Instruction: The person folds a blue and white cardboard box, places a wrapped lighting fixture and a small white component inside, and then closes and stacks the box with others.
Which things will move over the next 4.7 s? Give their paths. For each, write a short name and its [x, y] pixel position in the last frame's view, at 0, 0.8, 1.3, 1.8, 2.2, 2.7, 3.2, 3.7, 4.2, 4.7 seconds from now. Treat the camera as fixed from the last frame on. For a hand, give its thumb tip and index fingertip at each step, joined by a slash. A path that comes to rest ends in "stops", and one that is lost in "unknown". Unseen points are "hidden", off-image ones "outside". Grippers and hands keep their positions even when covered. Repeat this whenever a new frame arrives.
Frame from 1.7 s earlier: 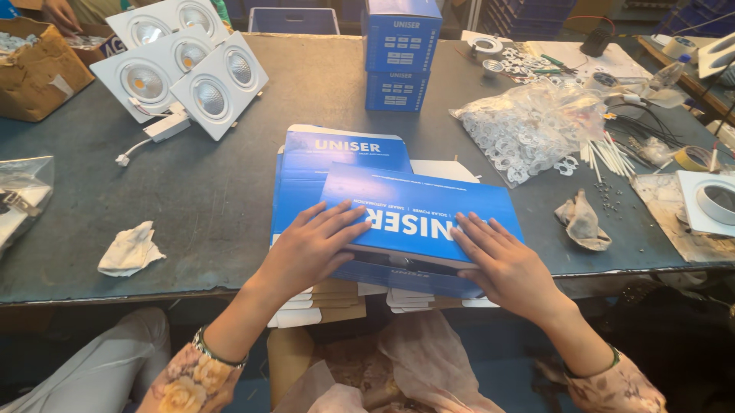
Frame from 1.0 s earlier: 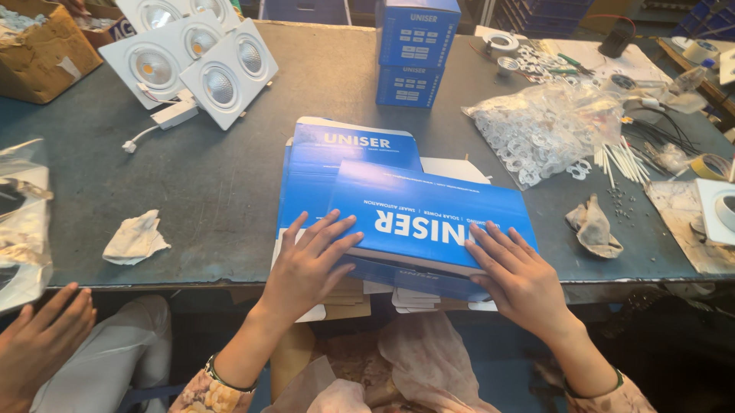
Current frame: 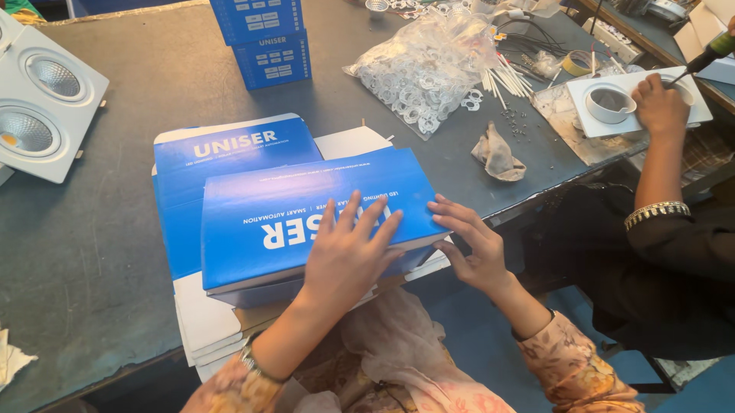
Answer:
closed blue UNISER box: [322, 224] [322, 226] [318, 230] [314, 230] [304, 229] [294, 240] [264, 339] [298, 246] [255, 290] [318, 320]
left hand: [395, 259]/[394, 215] [399, 262]/[402, 216] [397, 256]/[402, 217] [331, 305]/[340, 251] [314, 295]/[310, 262] [313, 293]/[313, 257] [304, 199]/[254, 129] [183, 256]/[151, 221] [223, 317]/[198, 287] [228, 306]/[221, 275]
right hand: [432, 244]/[436, 215] [430, 246]/[434, 209] [431, 248]/[430, 204] [415, 272]/[417, 240] [416, 269]/[412, 249] [414, 267]/[408, 244] [341, 269]/[330, 196] [455, 173]/[430, 159] [420, 157]/[386, 169] [450, 294]/[416, 286]

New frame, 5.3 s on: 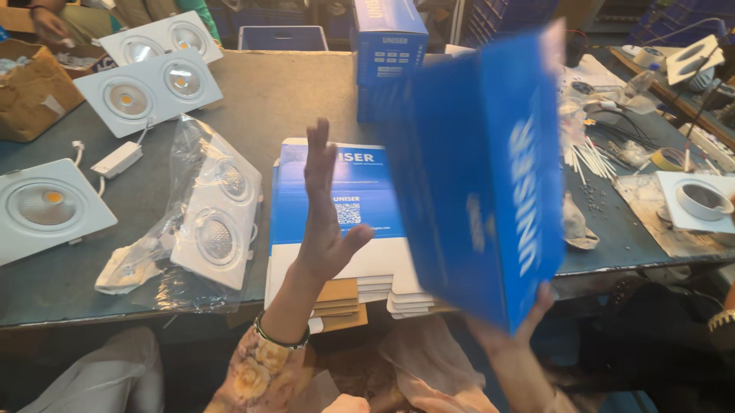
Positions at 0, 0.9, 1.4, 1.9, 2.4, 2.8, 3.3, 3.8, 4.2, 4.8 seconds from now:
closed blue UNISER box: [477, 178] outside outside outside [398, 21] stops
blue and white folding carton: [358, 220] [358, 220] [358, 220] [358, 220] [358, 220] [358, 220] [373, 225] [375, 213] [477, 133] [425, 120]
left hand: [368, 235]/[328, 162] [372, 299]/[355, 266] [366, 292]/[363, 276] [369, 288]/[364, 271] [381, 288]/[371, 249] [290, 269]/[278, 255] [278, 283]/[265, 279] [241, 275]/[248, 266] [283, 226]/[273, 213] [299, 252]/[284, 244]
right hand: [547, 283]/[500, 250] outside/[432, 16] [394, 37]/outside [368, 40]/outside [404, 238]/[396, 195] [476, 290]/[487, 267] [465, 280]/[486, 255] [535, 240]/[524, 229] [723, 141]/[715, 77] [488, 62]/outside

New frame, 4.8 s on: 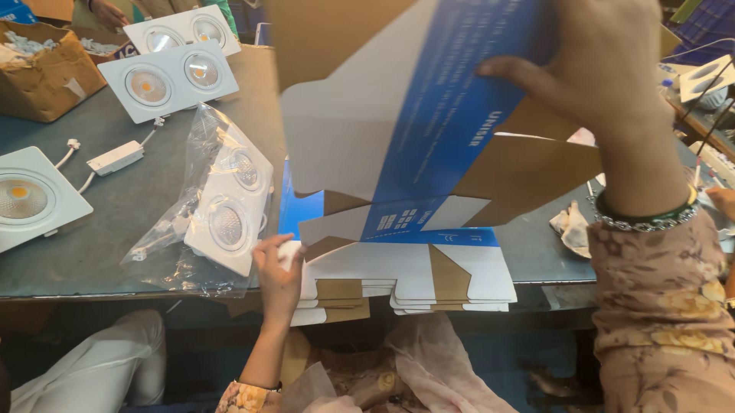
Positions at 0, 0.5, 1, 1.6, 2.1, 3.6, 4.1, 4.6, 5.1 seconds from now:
blue and white folding carton: [436, 126] [429, 134] [405, 193] [402, 201] [408, 204] [351, 252] [391, 247] [411, 239] [418, 234]
left hand: [304, 247]/[289, 239] [318, 196]/[320, 177] [339, 269]/[335, 283] [344, 311]/[340, 320] [334, 313]/[341, 310] [291, 286]/[306, 277] [275, 281]/[290, 276] [194, 281]/[193, 266] [371, 222]/[321, 132]
right hand: [504, 73]/[545, 6] [477, 70]/[503, 10] [412, 165]/[421, 92] [350, 166]/[354, 93] [339, 101]/[358, 74] [408, 127]/[374, 113] [419, 246]/[342, 177] [407, 241]/[357, 179] [409, 222]/[388, 140]

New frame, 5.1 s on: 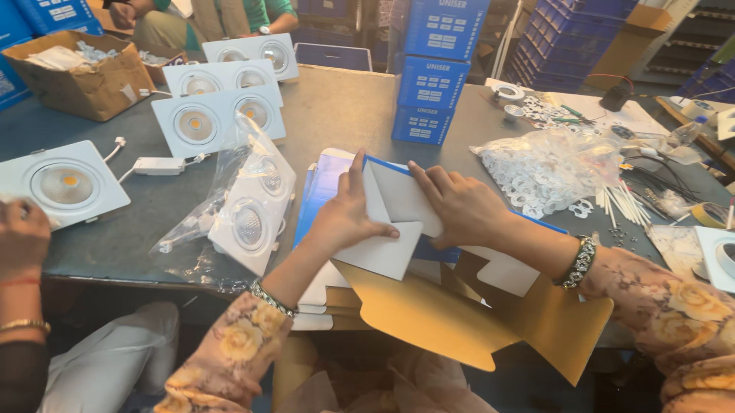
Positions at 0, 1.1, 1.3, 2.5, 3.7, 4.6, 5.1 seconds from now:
blue and white folding carton: [442, 252] [439, 277] [443, 279] [434, 247] [421, 213] [428, 220] [430, 222]
left hand: [396, 238]/[355, 150] [393, 247]/[361, 171] [397, 256]/[363, 181] [373, 345]/[339, 282] [351, 241]/[339, 238] [382, 274]/[402, 225] [381, 277]/[397, 227]
right hand: [433, 241]/[417, 161] [525, 356]/[560, 256] [500, 303]/[566, 247] [495, 323]/[513, 299] [454, 279]/[490, 218] [458, 280]/[459, 224] [457, 281]/[453, 229]

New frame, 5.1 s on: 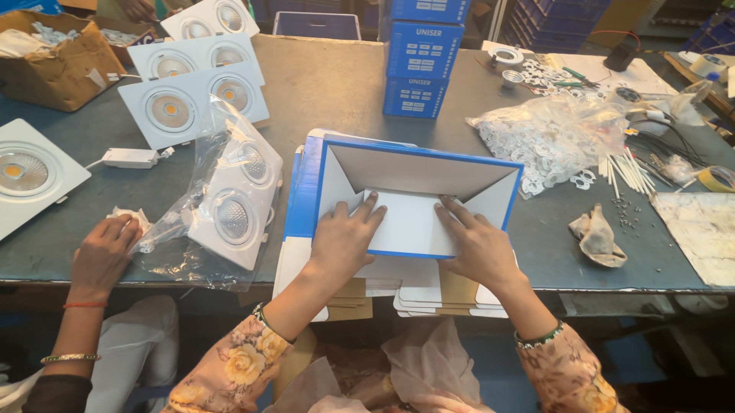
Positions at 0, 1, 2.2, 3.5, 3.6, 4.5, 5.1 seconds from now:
blue and white folding carton: [416, 201] [495, 212] [402, 297] [405, 202] [418, 197] [412, 184] [412, 184]
left hand: [368, 261]/[381, 209] [314, 260]/[313, 240] [134, 243]/[130, 227] [407, 282]/[417, 274] [404, 270]/[417, 261] [234, 225]/[203, 195] [225, 234]/[183, 203]
right hand: [446, 260]/[440, 206] [637, 226]/[589, 212] [507, 236]/[488, 232] [479, 291]/[472, 286] [470, 298]/[464, 292] [449, 293]/[452, 287] [442, 298]/[439, 294]

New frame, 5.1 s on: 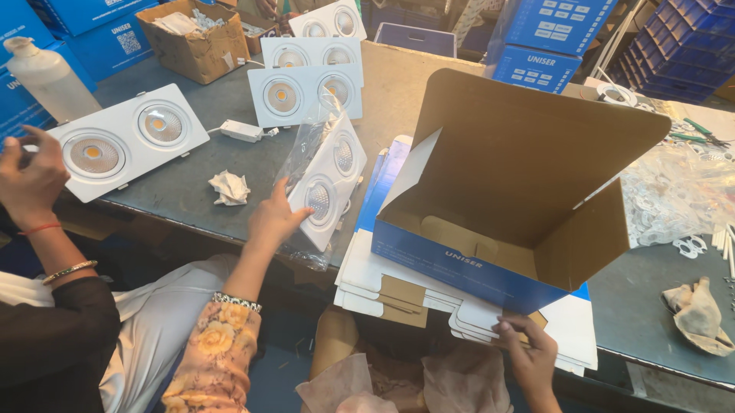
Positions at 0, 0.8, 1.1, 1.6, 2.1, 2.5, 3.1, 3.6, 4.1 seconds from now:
plastic-wrapped light fixture: [327, 180] [326, 180] [327, 182] [322, 186] [328, 187] [322, 191] [315, 195] [272, 196] [431, 167]
left hand: [311, 213]/[282, 179] [256, 232]/[222, 229] [267, 229]/[246, 225] [286, 222]/[289, 220] [310, 219]/[274, 196] [289, 206]/[274, 201] [285, 220]/[274, 211] [254, 250]/[252, 223] [313, 263]/[350, 228]
right hand: [505, 326]/[502, 321] [402, 332]/[399, 323] [326, 241]/[292, 206] [314, 225]/[299, 226] [310, 221]/[292, 201] [336, 203]/[358, 176] [335, 186]/[317, 174] [312, 202]/[307, 194] [495, 207]/[508, 221]

